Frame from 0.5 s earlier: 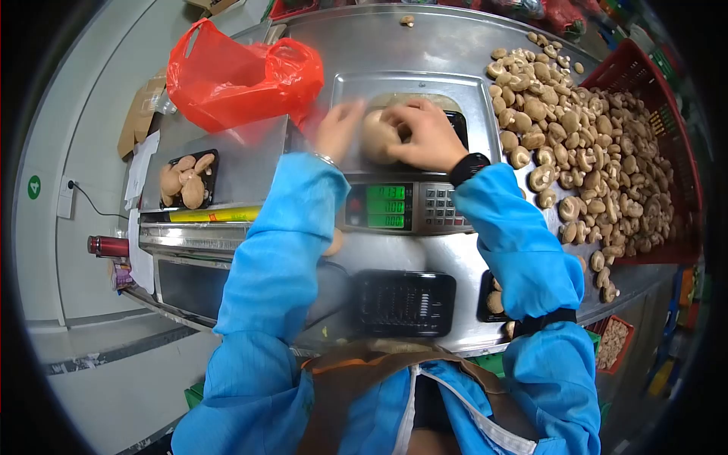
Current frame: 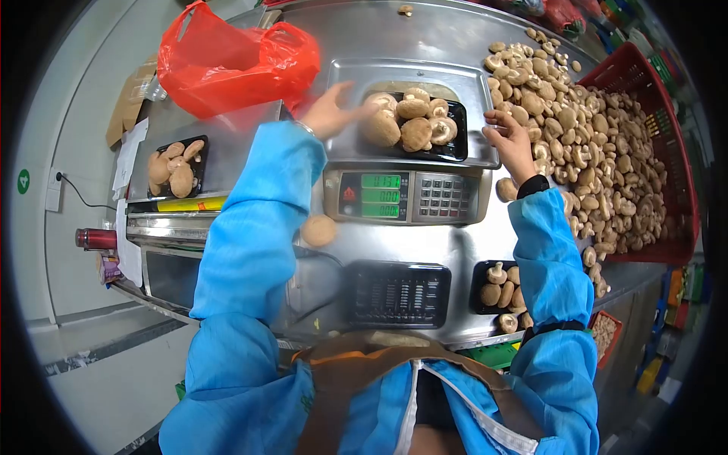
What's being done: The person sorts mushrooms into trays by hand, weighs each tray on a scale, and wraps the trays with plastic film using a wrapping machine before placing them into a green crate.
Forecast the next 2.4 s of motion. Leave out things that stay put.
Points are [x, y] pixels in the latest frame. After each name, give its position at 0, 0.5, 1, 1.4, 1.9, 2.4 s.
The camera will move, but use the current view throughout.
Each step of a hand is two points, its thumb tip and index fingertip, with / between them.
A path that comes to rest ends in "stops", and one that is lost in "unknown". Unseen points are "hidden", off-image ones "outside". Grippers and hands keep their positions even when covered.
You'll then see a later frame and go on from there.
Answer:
left hand: [376, 109]/[351, 86] [408, 96]/[393, 87] [242, 153]/[241, 137] [146, 192]/[139, 159] [161, 179]/[169, 154] [149, 217]/[156, 210]
right hand: [484, 131]/[485, 118] [444, 113]/[449, 101] [444, 115]/[459, 104] [249, 170]/[251, 144] [224, 164]/[230, 136] [239, 226]/[232, 220]

